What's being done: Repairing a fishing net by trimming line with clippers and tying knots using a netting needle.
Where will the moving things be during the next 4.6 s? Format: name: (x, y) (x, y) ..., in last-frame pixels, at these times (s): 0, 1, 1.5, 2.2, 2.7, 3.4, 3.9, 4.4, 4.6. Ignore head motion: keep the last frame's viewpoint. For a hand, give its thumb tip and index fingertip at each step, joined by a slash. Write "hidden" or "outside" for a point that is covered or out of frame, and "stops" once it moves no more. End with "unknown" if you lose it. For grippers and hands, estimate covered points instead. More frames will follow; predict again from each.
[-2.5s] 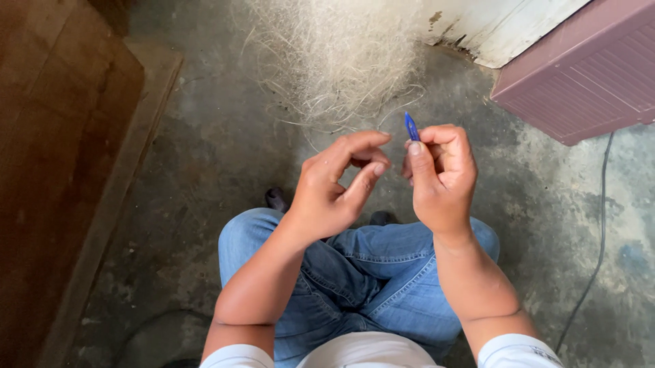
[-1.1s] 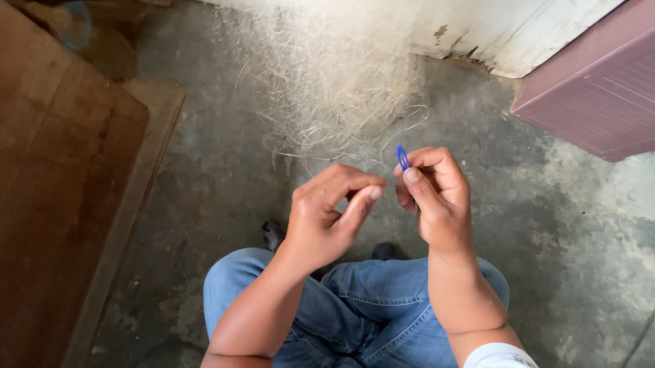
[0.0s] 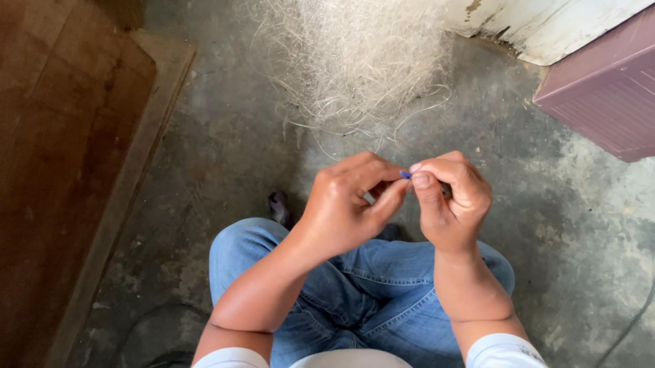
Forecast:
blue plastic netting needle: (406, 175) (406, 173) (403, 175) (402, 179) (404, 179) (397, 176) (399, 174) (429, 151) (428, 149)
left hand: (408, 181)/(410, 179) (403, 171)/(405, 173) (399, 168)/(405, 168) (399, 176)/(402, 178) (399, 179)/(401, 181) (399, 180)/(395, 181) (398, 178)/(396, 177) (407, 181)/(415, 168) (423, 193)/(429, 166)
right hand: (417, 169)/(413, 171) (421, 169)/(411, 180) (422, 169)/(412, 183) (413, 184)/(413, 184) (405, 184)/(408, 183) (402, 186)/(404, 177) (411, 182)/(410, 184) (435, 163)/(435, 170) (436, 161)/(430, 165)

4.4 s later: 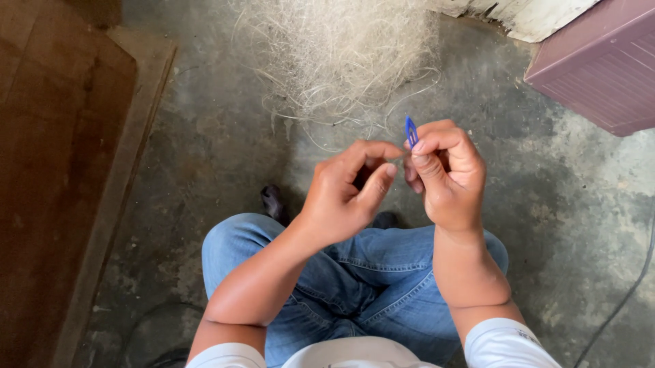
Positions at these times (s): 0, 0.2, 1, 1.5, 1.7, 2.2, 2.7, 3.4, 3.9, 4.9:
blue plastic netting needle: (412, 135) (411, 133) (411, 212) (421, 222) (406, 228) (393, 263) (400, 291) (407, 291) (416, 262) (428, 299)
left hand: (391, 166)/(398, 152) (408, 178)/(411, 150) (397, 259)/(402, 258) (359, 293)/(366, 289) (346, 284)/(350, 279) (362, 278)/(343, 254) (378, 301)/(361, 263) (365, 298)/(347, 268) (369, 310)/(346, 287) (381, 315)/(358, 305)
right hand: (419, 146)/(420, 154) (419, 145)/(414, 149) (423, 219)/(424, 185) (406, 236)/(408, 213) (390, 242)/(397, 220) (375, 255)/(387, 253) (379, 293)/(367, 280) (383, 285)/(387, 282) (394, 277)/(393, 261) (383, 282)/(404, 284)

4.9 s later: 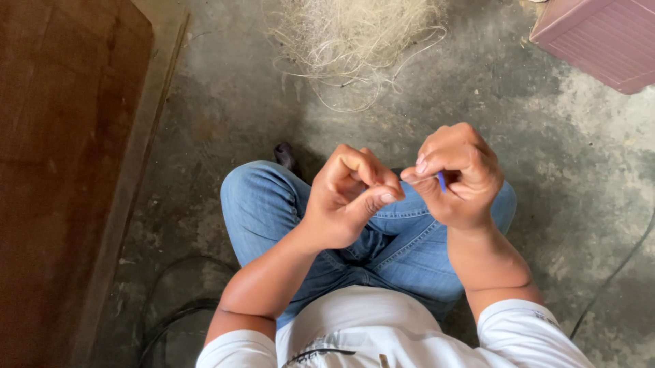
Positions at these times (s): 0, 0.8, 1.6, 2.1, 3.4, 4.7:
blue plastic netting needle: (441, 181) (420, 186) (436, 159) (433, 161) (426, 138) (421, 120)
thin clear fishing line strand: hidden hidden (390, 183) (404, 175) (408, 174) (416, 170)
left hand: (398, 194)/(377, 184) (396, 203)/(377, 184) (404, 188)/(387, 158) (399, 181)/(401, 174) (404, 177)/(404, 171) (399, 204)/(413, 206)
right hand: (399, 169)/(418, 173) (392, 192)/(390, 189) (406, 167)/(405, 172) (408, 169)/(407, 174) (415, 173)/(416, 172) (431, 126)/(436, 127)

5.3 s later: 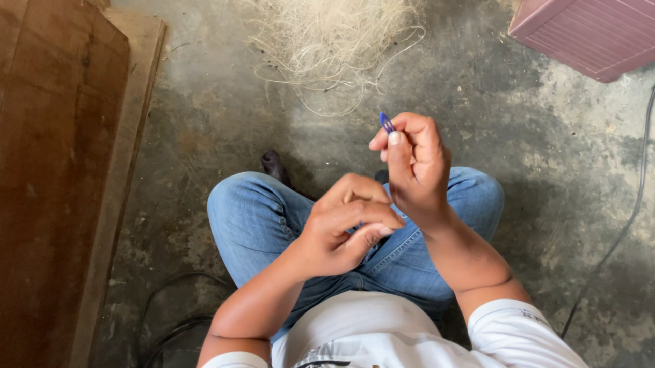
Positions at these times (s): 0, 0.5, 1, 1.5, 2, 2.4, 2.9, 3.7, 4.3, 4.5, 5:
blue plastic netting needle: (388, 126) (369, 131) (362, 134) (363, 134) (361, 136) (359, 137) (357, 135) (399, 116) (406, 121) (413, 122) (402, 118)
left hand: (389, 225)/(399, 222) (362, 171)/(373, 167) (352, 142)/(344, 156) (348, 143)/(341, 161) (352, 148)/(348, 165) (349, 145)/(347, 157) (351, 157)/(359, 164) (370, 204)/(391, 190) (378, 222)/(397, 230) (367, 205)/(384, 210) (369, 201)/(388, 203)
right hand: (399, 131)/(388, 132) (384, 135)/(377, 137) (381, 142)/(374, 141) (376, 140)/(370, 139) (372, 138)/(366, 137) (371, 141)/(364, 138) (373, 139)/(366, 139) (405, 118)/(400, 115) (414, 118)/(411, 116) (423, 118)/(417, 111) (402, 121)/(390, 101)

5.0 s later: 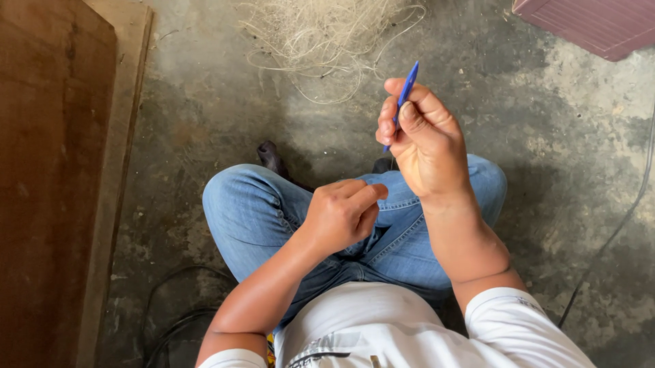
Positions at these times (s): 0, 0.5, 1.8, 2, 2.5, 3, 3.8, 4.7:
blue plastic netting needle: (402, 103) (407, 109) (364, 121) (362, 124) (377, 117) (441, 105) (496, 19) (388, 39)
left hand: (369, 192)/(388, 194) (356, 180)/(371, 180) (351, 114)/(357, 103) (349, 116)/(356, 106) (365, 115)/(369, 102) (400, 190)/(414, 186) (408, 103)/(424, 99) (376, 24)/(381, 11)
right hand: (402, 107)/(389, 85) (411, 105)/(397, 83) (372, 127)/(364, 114) (361, 134)/(367, 122) (376, 127)/(379, 119) (456, 96)/(437, 72) (527, 3)/outside (403, 38)/(390, 25)

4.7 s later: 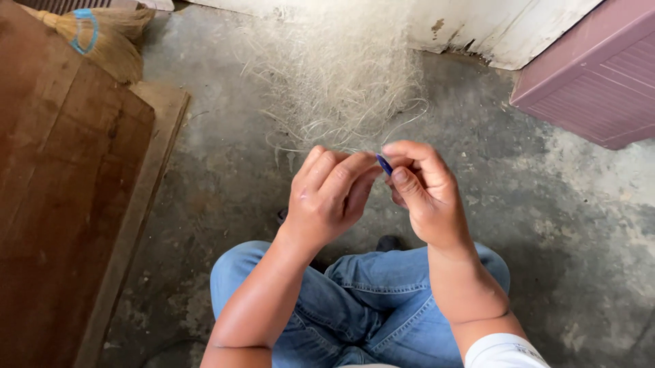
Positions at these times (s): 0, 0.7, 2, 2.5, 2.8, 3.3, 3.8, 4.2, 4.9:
blue plastic netting needle: (386, 167) (396, 295) (452, 320) (427, 251) (403, 231) (411, 207) (402, 211) (395, 214) (390, 218)
left hand: (373, 167)/(377, 159) outside (400, 354)/outside (404, 237)/(414, 220) (368, 226)/(379, 213) (348, 232)/(349, 228) (359, 224)/(361, 227) (357, 228)/(356, 228) (341, 240)/(341, 237)
right hand: (399, 167)/(387, 154) (394, 313)/(406, 292) (463, 312)/(434, 275) (436, 247)/(420, 240) (411, 226)/(395, 225) (412, 220)/(416, 204) (407, 227)/(409, 211) (390, 235)/(399, 217) (386, 242)/(402, 223)

